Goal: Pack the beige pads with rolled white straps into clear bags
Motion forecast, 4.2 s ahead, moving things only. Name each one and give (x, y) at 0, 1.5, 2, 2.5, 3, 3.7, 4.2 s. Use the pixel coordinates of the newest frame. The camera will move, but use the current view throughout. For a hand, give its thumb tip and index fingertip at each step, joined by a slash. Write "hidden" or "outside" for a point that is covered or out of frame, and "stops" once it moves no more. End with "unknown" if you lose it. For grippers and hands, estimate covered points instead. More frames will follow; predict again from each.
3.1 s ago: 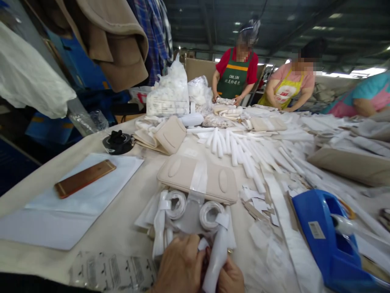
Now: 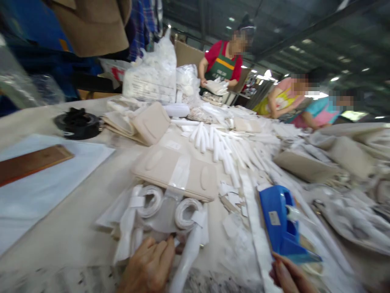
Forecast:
left hand: (163, 256)/(178, 241) (171, 249)/(177, 252) (172, 251)/(177, 254) (172, 248)/(178, 243) (172, 253)/(180, 240) (170, 247)/(175, 257) (173, 244)/(176, 245)

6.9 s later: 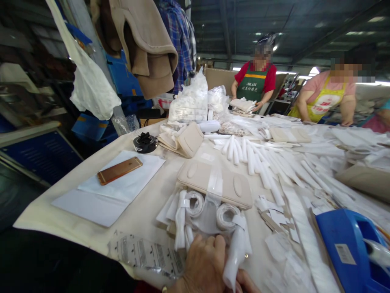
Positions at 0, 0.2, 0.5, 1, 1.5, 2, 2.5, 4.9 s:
left hand: (219, 255)/(220, 262) (224, 250)/(226, 254) (248, 263)/(258, 240) (196, 225)/(207, 223) (213, 244)/(215, 242) (210, 241)/(215, 239) (214, 236)/(217, 233) (215, 264)/(229, 228)

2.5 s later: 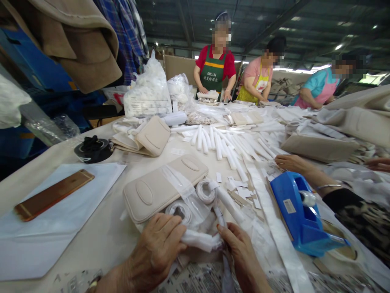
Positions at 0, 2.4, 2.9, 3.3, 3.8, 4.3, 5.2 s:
left hand: (182, 237)/(186, 232) (186, 265)/(197, 222) (222, 205)/(222, 188) (215, 206)/(222, 195) (204, 235)/(203, 244) (190, 239)/(195, 242) (194, 231)/(198, 242)
right hand: (218, 225)/(215, 234) (219, 233)/(219, 218) (224, 200)/(220, 194) (229, 210)/(231, 193) (222, 243)/(214, 236) (216, 245)/(206, 252) (217, 238)/(209, 245)

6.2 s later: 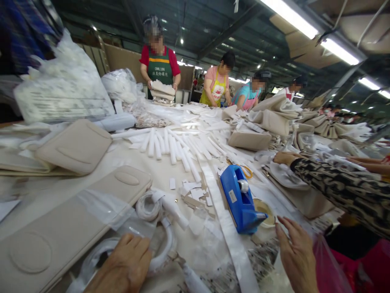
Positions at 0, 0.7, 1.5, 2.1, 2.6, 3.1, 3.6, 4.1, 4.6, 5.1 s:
small brown-and-white cardboard tab: hidden (190, 202) (206, 184) (192, 257) (175, 270) (159, 281) (153, 248) (147, 251) (146, 257) (146, 263)
left hand: (138, 266)/(147, 273) (139, 267)/(144, 274) (135, 270)/(143, 275) (135, 270)/(144, 274) (138, 265)/(142, 271) (136, 266)/(140, 272) (138, 267)/(140, 270) (123, 280)/(155, 229) (141, 274)/(140, 274) (143, 265)/(138, 277)
right hand: (274, 225)/(272, 220) (197, 206)/(196, 203) (202, 189)/(204, 192) (187, 261)/(189, 267) unknown

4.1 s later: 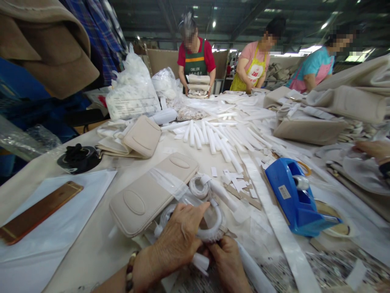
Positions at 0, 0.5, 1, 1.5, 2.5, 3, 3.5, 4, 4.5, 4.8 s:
small brown-and-white cardboard tab: (204, 223) (203, 227) (203, 231) (203, 235) (203, 237) (204, 239) hidden hidden hidden hidden
left hand: (188, 238)/(210, 206) (199, 239)/(199, 238) (200, 233)/(198, 240) (199, 230)/(197, 244) (196, 244)/(193, 254) (198, 238)/(195, 239) (197, 232)/(199, 237) (198, 232)/(200, 241) (200, 235)/(198, 244) (199, 237)/(198, 244)
right hand: (205, 239)/(205, 250) (204, 239)/(204, 251) (200, 247)/(199, 248) (202, 245)/(198, 244) (204, 240)/(199, 241) (206, 242)/(200, 247) (203, 242)/(202, 245) (201, 239)/(202, 251) stops

